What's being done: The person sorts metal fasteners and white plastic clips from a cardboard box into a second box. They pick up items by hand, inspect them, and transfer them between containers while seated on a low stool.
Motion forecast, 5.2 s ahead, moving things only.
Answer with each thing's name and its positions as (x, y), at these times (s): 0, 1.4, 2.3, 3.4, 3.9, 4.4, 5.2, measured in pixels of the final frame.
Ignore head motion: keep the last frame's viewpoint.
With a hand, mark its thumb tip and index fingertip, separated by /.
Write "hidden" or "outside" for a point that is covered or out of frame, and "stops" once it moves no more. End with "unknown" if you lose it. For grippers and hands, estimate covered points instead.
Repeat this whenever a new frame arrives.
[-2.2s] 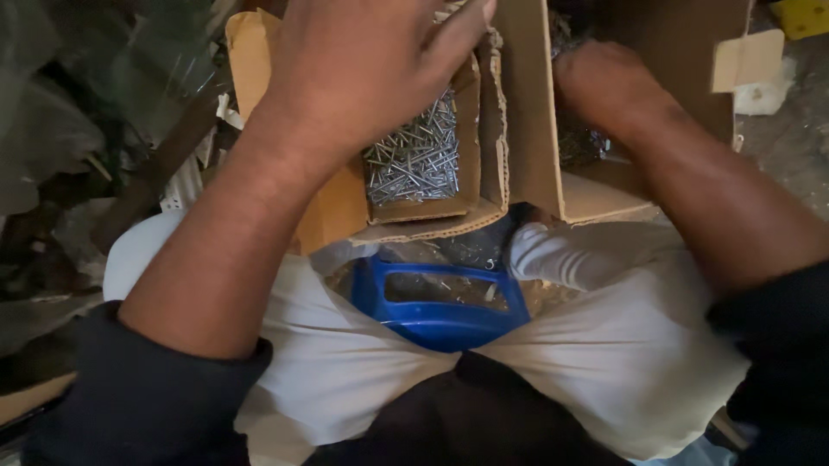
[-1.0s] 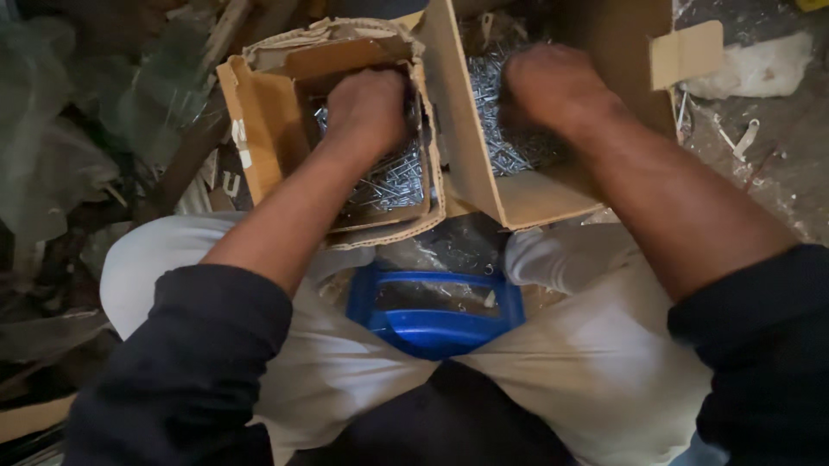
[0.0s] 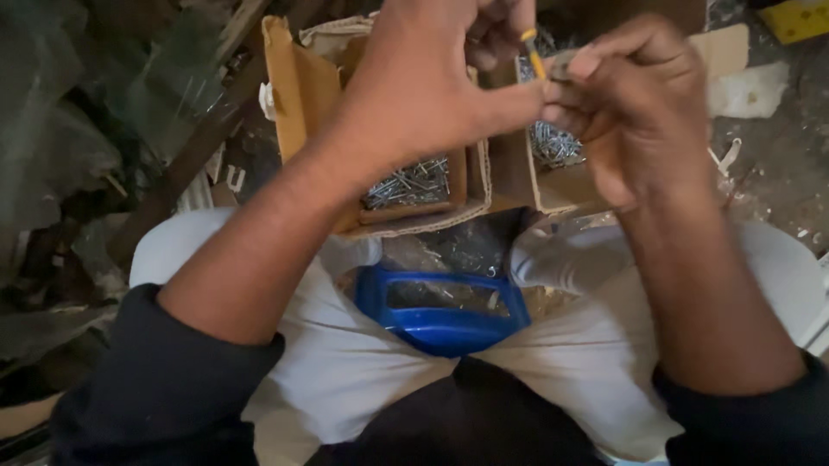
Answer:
small yellow and black fastener: (534, 56) (555, 67) (544, 92) outside hidden hidden hidden
small rounded metal fitting: (560, 65) (569, 62) (558, 95) hidden hidden hidden hidden
left hand: (536, 95)/(511, 36) (555, 82)/(536, 69) (556, 123)/(566, 70) (483, 13)/outside unknown
right hand: (588, 58)/(602, 54) (595, 68)/(588, 63) (579, 89)/(605, 78) (581, 71)/(591, 40) (602, 59)/(594, 39) (620, 71)/(618, 64) (543, 128)/(548, 109)

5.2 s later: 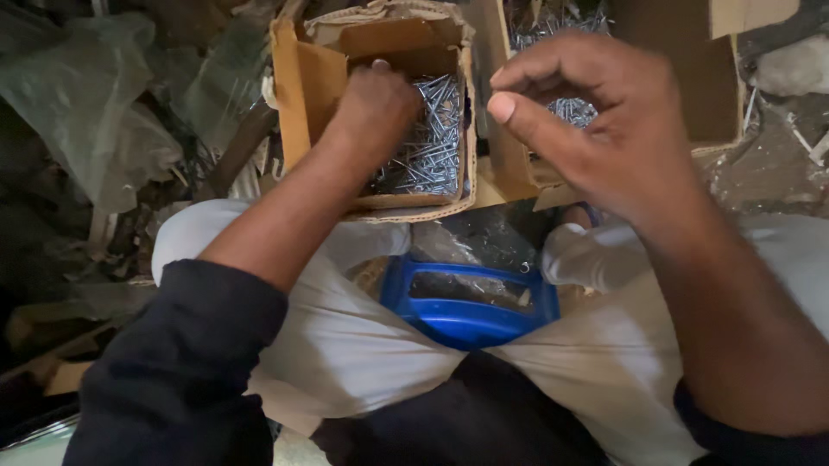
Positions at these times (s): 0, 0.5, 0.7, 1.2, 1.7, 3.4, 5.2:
left hand: (394, 109)/(390, 114) (395, 107)/(396, 111) (402, 107)/(407, 100) (443, 123)/(471, 93) (439, 115)/(455, 84) outside unknown
right hand: (500, 101)/(506, 81) (490, 99)/(495, 84) (494, 100)/(498, 81) (493, 87)/(489, 55) (508, 91)/(511, 70) outside (487, 105)/(478, 66)

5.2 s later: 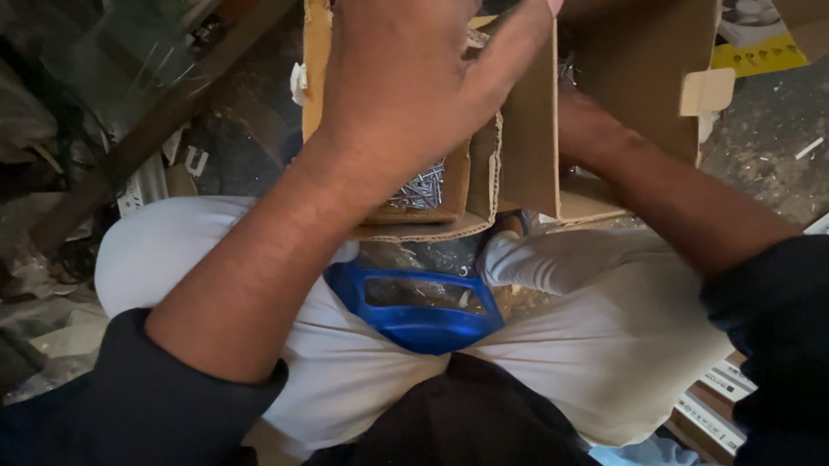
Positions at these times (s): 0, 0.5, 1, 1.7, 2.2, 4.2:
right hand: (488, 122)/(475, 84) (515, 121)/(510, 114) (580, 101)/(578, 81) (556, 119)/(543, 108) (593, 88)/(579, 75) outside

